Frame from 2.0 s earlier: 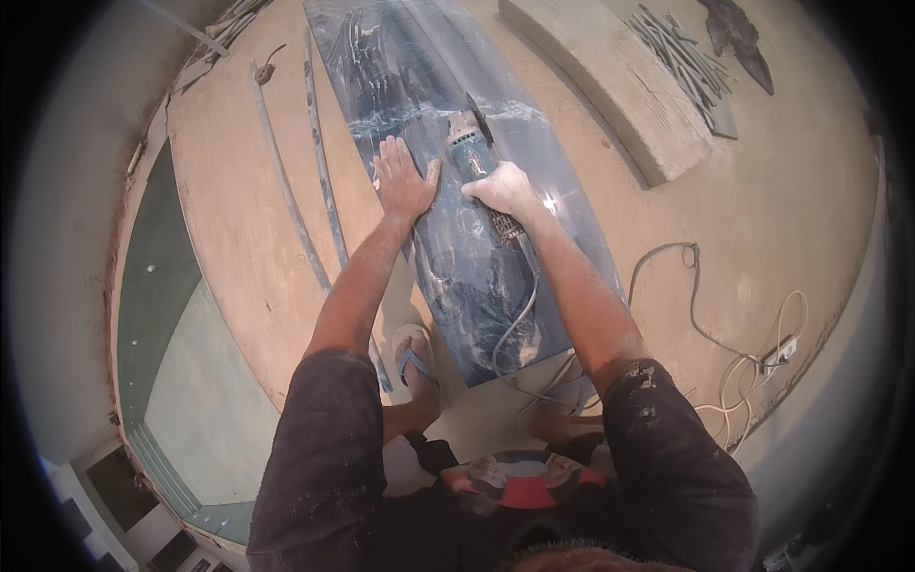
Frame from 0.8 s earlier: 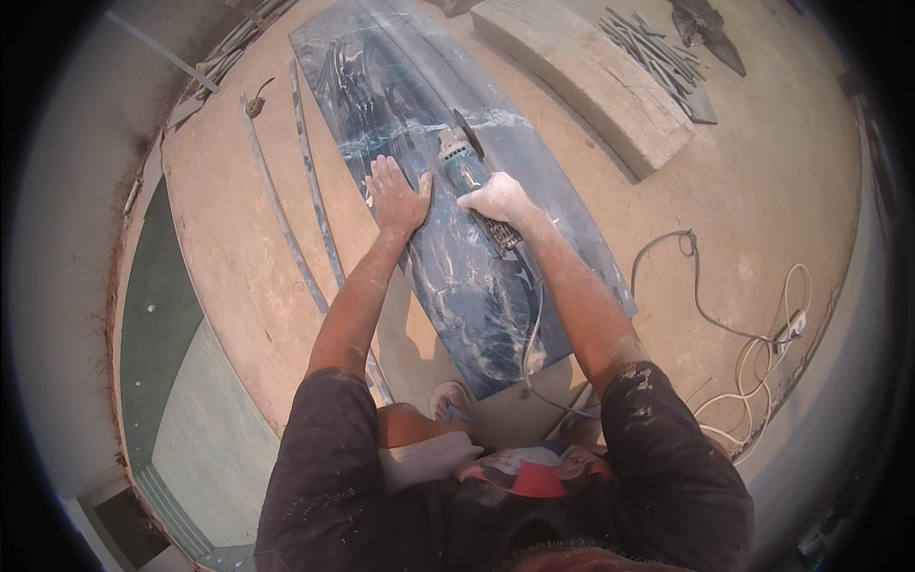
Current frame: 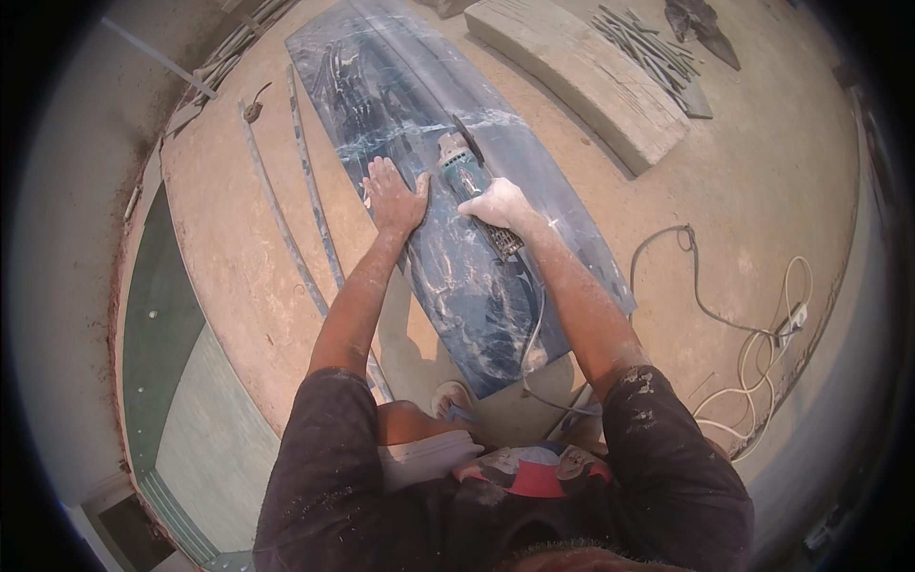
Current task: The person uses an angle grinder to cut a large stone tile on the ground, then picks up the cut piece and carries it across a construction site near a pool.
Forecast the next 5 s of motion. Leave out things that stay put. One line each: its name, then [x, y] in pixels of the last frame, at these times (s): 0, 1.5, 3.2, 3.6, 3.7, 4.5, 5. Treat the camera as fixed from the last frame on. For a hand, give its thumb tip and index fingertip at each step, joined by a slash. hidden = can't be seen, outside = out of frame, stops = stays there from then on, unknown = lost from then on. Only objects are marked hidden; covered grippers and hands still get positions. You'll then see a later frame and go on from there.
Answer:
teal angle grinder: [470, 183] [479, 195] [485, 206] [486, 207] [486, 208] [490, 215] [493, 219]
right hand: [465, 213]/[490, 204] [472, 227]/[497, 213] [480, 239]/[503, 224] [480, 241]/[504, 226] [480, 242]/[504, 227] [488, 249]/[508, 236] [491, 254]/[511, 240]

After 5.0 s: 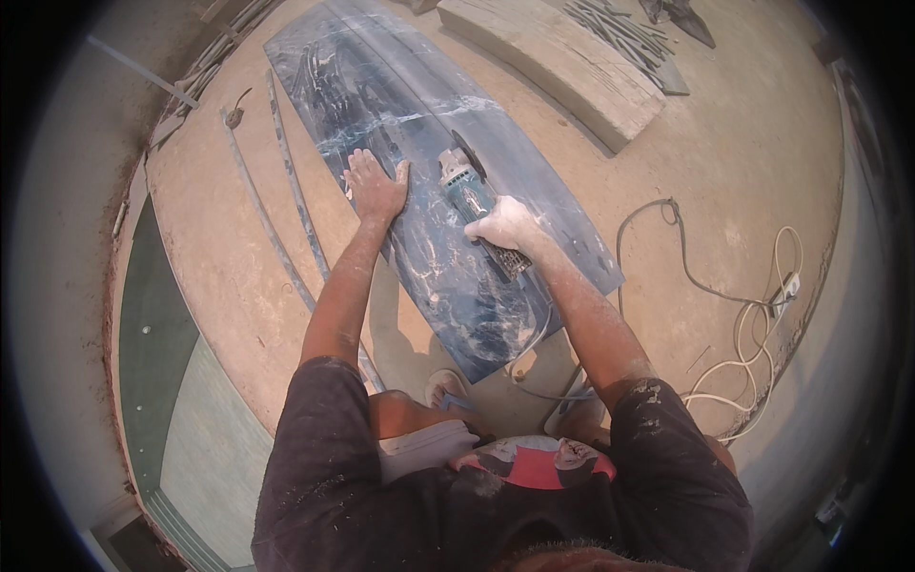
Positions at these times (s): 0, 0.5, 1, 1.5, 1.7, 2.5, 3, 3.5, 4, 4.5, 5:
teal angle grinder: [475, 202] [478, 205] [480, 207] [482, 210] [483, 213] [486, 217] [488, 220] [493, 223] [494, 228] stops

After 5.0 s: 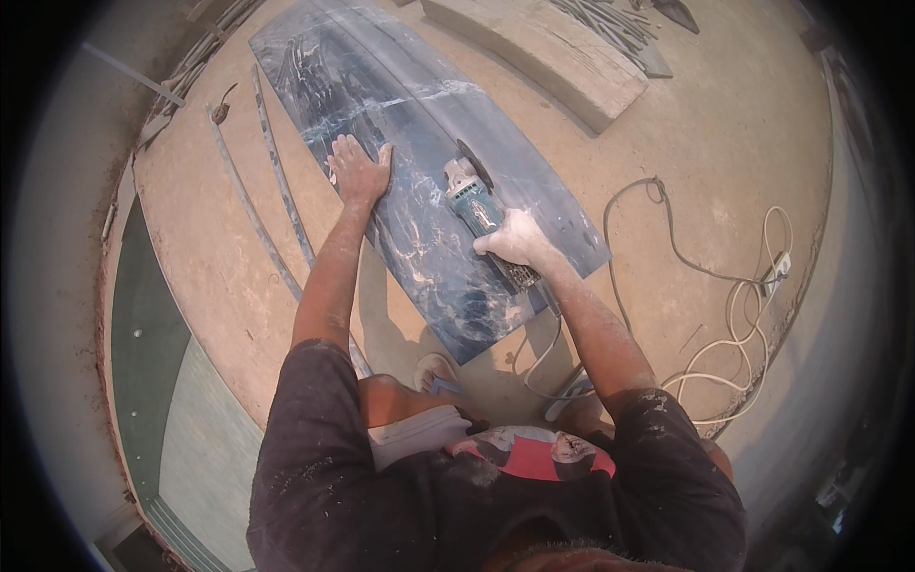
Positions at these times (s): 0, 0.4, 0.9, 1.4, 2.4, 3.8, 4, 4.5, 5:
teal angle grinder: [482, 213] [484, 216] [485, 217] [487, 220] [492, 225] [496, 232] [498, 233] stops
right hand: [481, 249]/[499, 227] [483, 251]/[502, 230] [486, 254]/[503, 233] [488, 257]/[507, 235] [493, 262]/[512, 241] [497, 270]/[517, 248] [499, 271]/[518, 250] unknown

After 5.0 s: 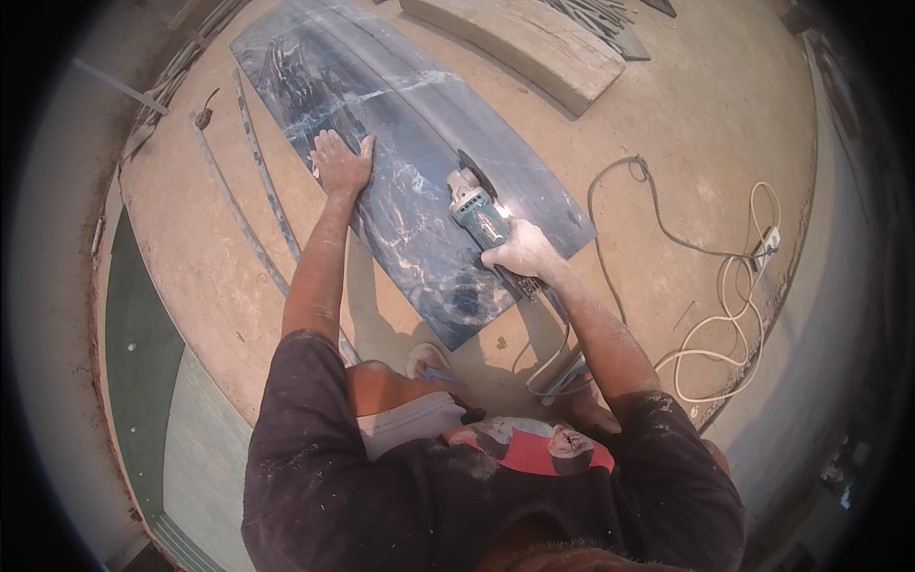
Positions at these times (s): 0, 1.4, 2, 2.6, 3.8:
teal angle grinder: [486, 223] [493, 231] [495, 234] [497, 236] [502, 244]
right hand: [489, 260]/[509, 239] [496, 268]/[513, 240] [499, 271]/[518, 239] [501, 275]/[519, 249] [506, 283]/[525, 259]

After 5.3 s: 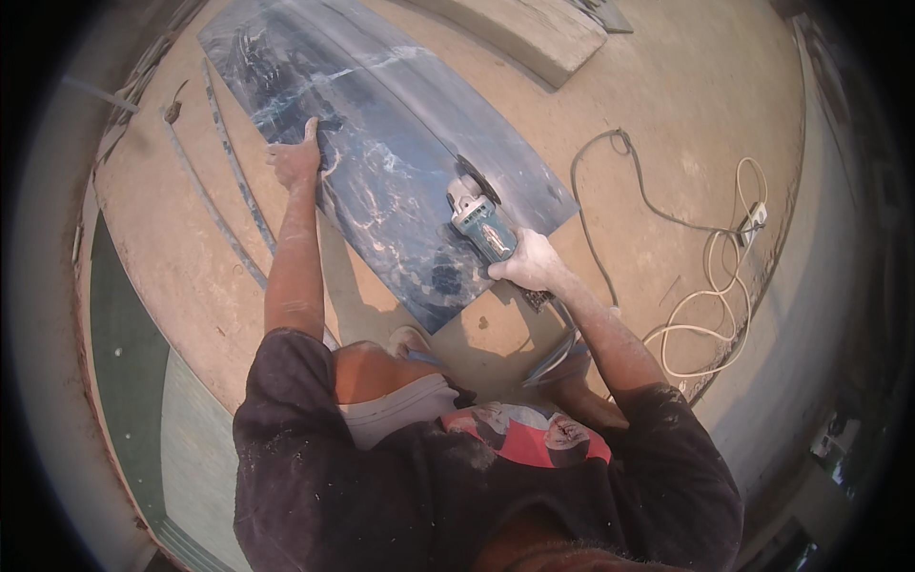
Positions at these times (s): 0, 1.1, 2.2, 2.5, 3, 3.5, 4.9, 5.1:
teal angle grinder: [488, 232] [489, 235] [492, 241] [494, 243] [495, 245] [497, 247] [558, 173] [553, 177]
left hand: [317, 120]/[262, 153] [333, 144]/[280, 174] [335, 145]/[282, 178] [334, 145]/[282, 178] [336, 145]/[285, 178] [334, 144]/[283, 178] [633, 250]/[619, 225] [618, 248]/[603, 218]
right hand: [494, 272]/[510, 241] [491, 276]/[509, 244] [500, 281]/[515, 248] [500, 283]/[520, 253] [504, 286]/[517, 254] [503, 290]/[518, 256] [570, 217]/[572, 181] [564, 225]/[566, 188]

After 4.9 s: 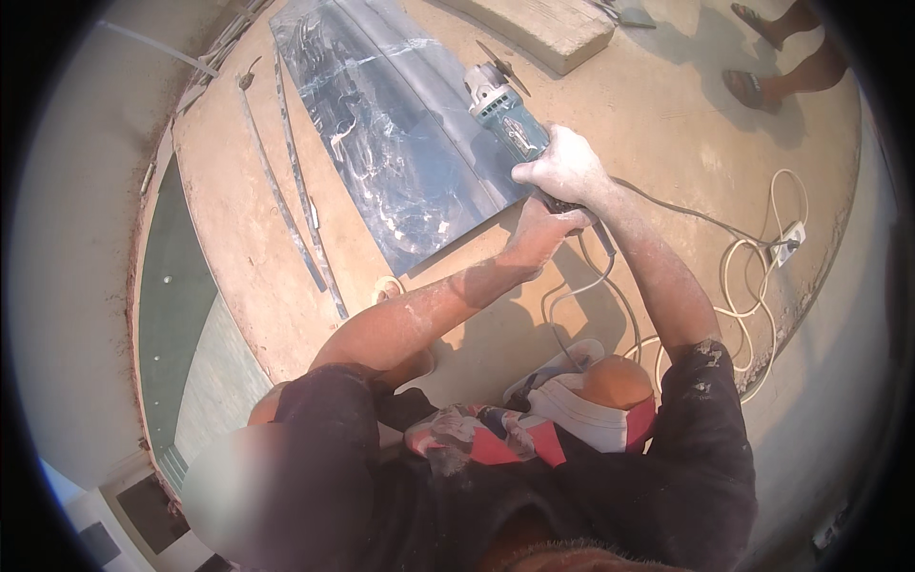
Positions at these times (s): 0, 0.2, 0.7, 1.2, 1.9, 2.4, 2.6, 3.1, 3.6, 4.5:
teal angle grinder: [519, 132] [514, 136] [543, 159] [566, 172] [580, 221] [573, 234] [572, 233] [569, 235] [567, 232] [562, 238]
left hand: [592, 211]/[588, 190] [582, 212]/[573, 184] [573, 252]/[595, 226] [574, 271]/[601, 259] [399, 188]/[357, 202] [403, 188]/[364, 206] stops
right hand: [523, 170]/[543, 144] [518, 178]/[537, 151] [553, 164]/[529, 171] [566, 183]/[548, 180] [570, 245]/[586, 209] [565, 259]/[580, 223] [565, 260]/[581, 224] [562, 260]/[579, 226] stops

